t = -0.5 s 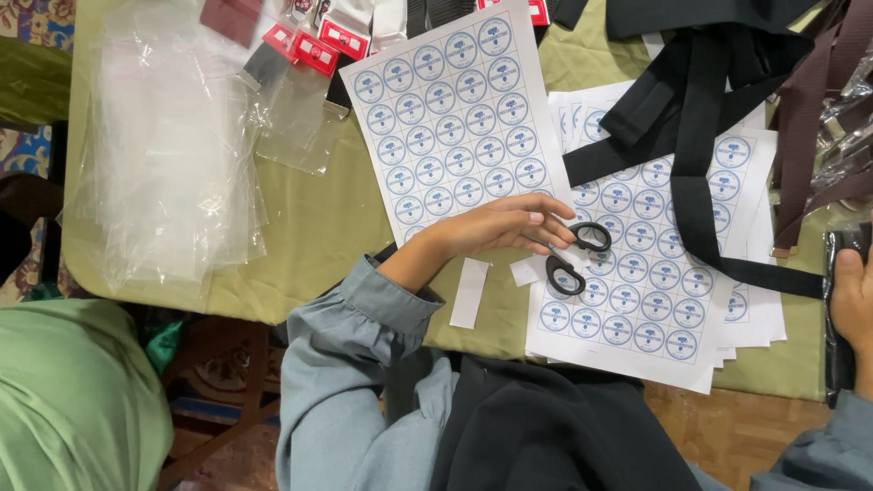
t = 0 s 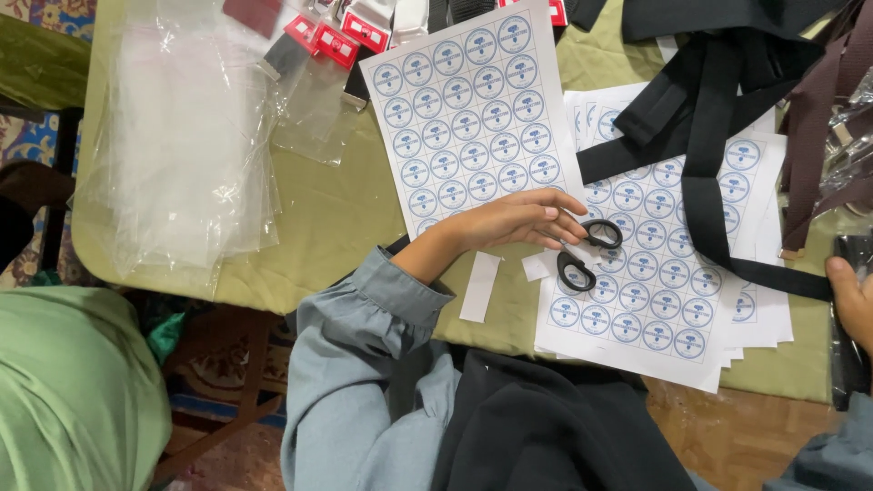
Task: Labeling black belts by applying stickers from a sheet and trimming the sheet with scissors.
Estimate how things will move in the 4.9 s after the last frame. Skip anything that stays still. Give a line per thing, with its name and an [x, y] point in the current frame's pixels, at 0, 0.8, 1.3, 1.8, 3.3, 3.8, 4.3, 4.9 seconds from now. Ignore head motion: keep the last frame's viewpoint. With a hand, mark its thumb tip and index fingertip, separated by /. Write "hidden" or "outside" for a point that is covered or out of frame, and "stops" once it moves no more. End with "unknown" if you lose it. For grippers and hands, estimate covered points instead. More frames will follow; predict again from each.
black tie packed in clear bag with sticker: [848, 321] outside stops
black necktie: [707, 150] [677, 184] [642, 243] [583, 329] [487, 268] [486, 250] [528, 257] [598, 270]
left hand: [553, 213]/[584, 212] [581, 277]/[627, 225] [564, 420]/[583, 426] [328, 380]/[359, 362] outside outside [209, 172]/[156, 85] [525, 244]/[539, 251]
right hand: [810, 268]/[846, 243] [633, 306]/[649, 272] [645, 273]/[591, 259] [800, 296]/[808, 254] unknown

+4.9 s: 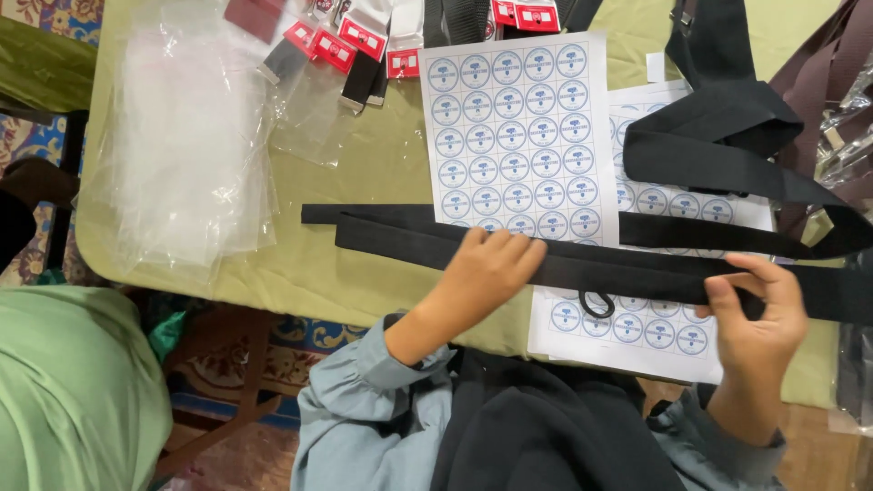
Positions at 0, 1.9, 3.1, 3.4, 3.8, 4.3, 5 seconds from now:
black necktie: [587, 267] [584, 272] [579, 267] [558, 243] [531, 237] [556, 240] [598, 251]
black-handled scissors: [596, 296] [596, 296] hidden hidden [717, 298] [725, 294] [725, 294]
left hand: [517, 242]/[530, 249] [356, 233]/[351, 220] [407, 223]/[418, 211] [348, 219]/[354, 206] [326, 225]/[326, 210] [401, 228]/[387, 203] [535, 261]/[544, 225]
right hand: [712, 276]/[733, 263] [848, 316]/[866, 301] [531, 334]/[535, 280] [577, 314]/[593, 261] [725, 315]/[753, 286] [657, 296]/[669, 262] [587, 311]/[593, 275]

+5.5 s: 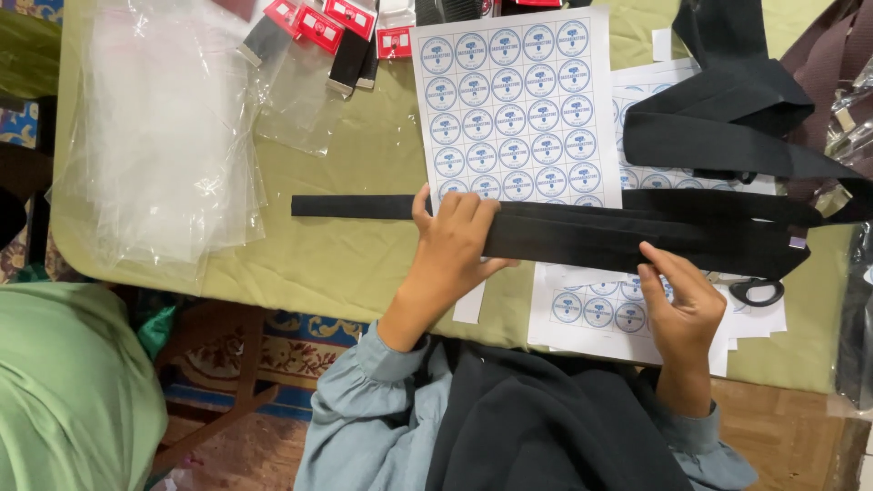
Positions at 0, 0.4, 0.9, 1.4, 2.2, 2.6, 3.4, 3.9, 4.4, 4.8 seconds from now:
black necktie: [607, 239] [607, 236] [605, 236] [609, 238] [613, 236] [627, 237] [629, 236] [622, 293] [630, 301] [642, 276]
left hand: [516, 260]/[493, 215] [491, 229]/[492, 216] [484, 221]/[466, 214] [485, 221]/[469, 200] [463, 243]/[477, 211] [492, 294]/[491, 238] [548, 327]/[573, 319] [539, 309]/[576, 276] [541, 275]/[559, 269] [520, 271]/[568, 261]
right hand: [642, 265]/[648, 247] [642, 254]/[646, 235] [635, 249]/[636, 235] [626, 248]/[628, 235] [625, 258]/[616, 239] [581, 268]/[610, 236] [591, 272]/[599, 249] [584, 281]/[563, 278] [576, 293]/[596, 268] [661, 285]/[695, 253]

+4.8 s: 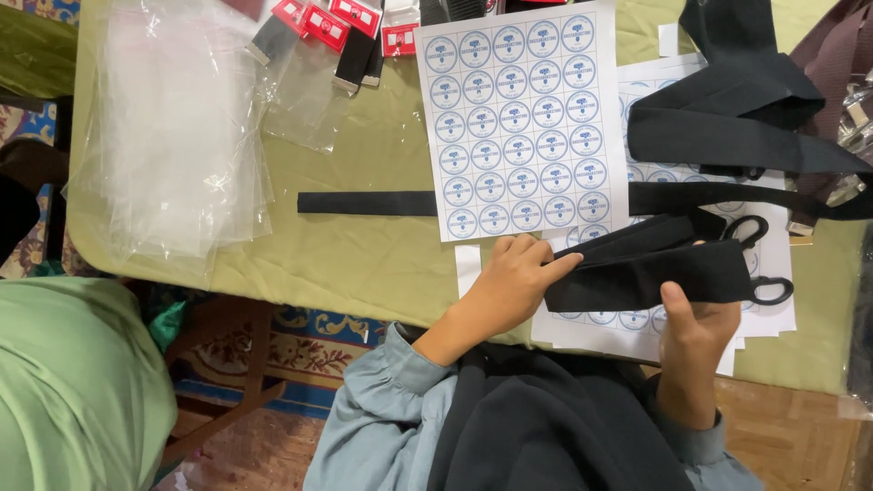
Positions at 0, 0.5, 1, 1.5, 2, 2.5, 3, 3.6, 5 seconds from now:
black necktie: [648, 273] [631, 257] [626, 251] [607, 248] [609, 282] [598, 269] [599, 268] [591, 269] [595, 274]
clear plastic bag: [301, 100] [301, 100] [301, 100] [301, 100] [301, 100] [301, 100] [301, 100] [297, 101] [557, 285]
left hand: [525, 268]/[573, 258] [550, 260]/[569, 256] [572, 326]/[577, 273] [565, 272]/[545, 266] [528, 243]/[528, 234] [518, 465]/[653, 481] [507, 462]/[582, 485] [327, 159]/[315, 139] [659, 359]/[664, 359]
right hand: [667, 282]/[702, 250] [682, 251]/[713, 221] [681, 245]/[695, 214] [651, 265]/[670, 237] [675, 283]/[694, 272] [663, 263]/[686, 251] [666, 262]/[686, 251] [686, 258]/[682, 258] [629, 352]/[640, 317]

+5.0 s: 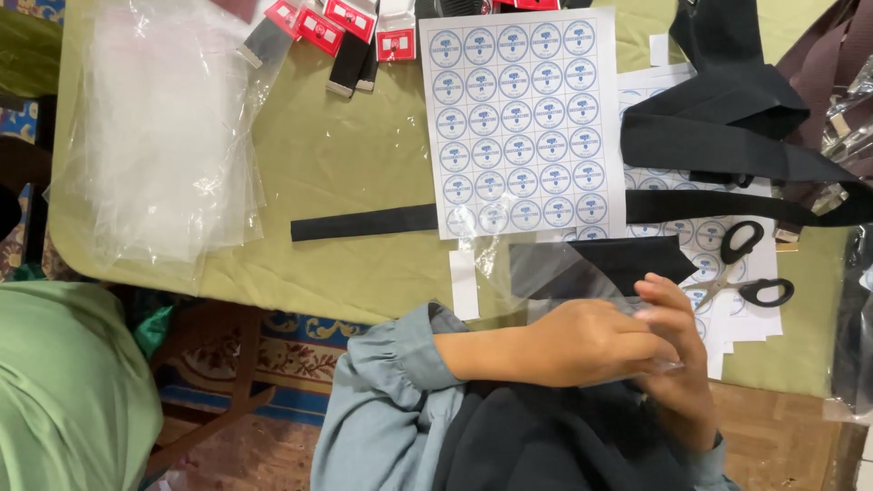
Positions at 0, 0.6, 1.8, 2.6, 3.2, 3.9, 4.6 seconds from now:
black necktie: [603, 267] [603, 267] [603, 267] [603, 267] [603, 267] [641, 262] [620, 255]
clear plastic bag: [559, 286] [562, 297] [567, 248] [541, 230] [537, 231] [519, 229] [449, 221]
left hand: [660, 359]/[664, 359] [489, 207]/[495, 201] [427, 199]/[429, 164] [518, 228]/[494, 247] [520, 250]/[531, 208] [517, 232]/[514, 214] [565, 314]/[587, 265]
right hand: [629, 353]/[639, 318] [637, 361]/[639, 332] [712, 257]/[717, 256] [561, 305]/[581, 247] [540, 323]/[538, 272] [539, 290]/[574, 239] [660, 268]/[676, 236]

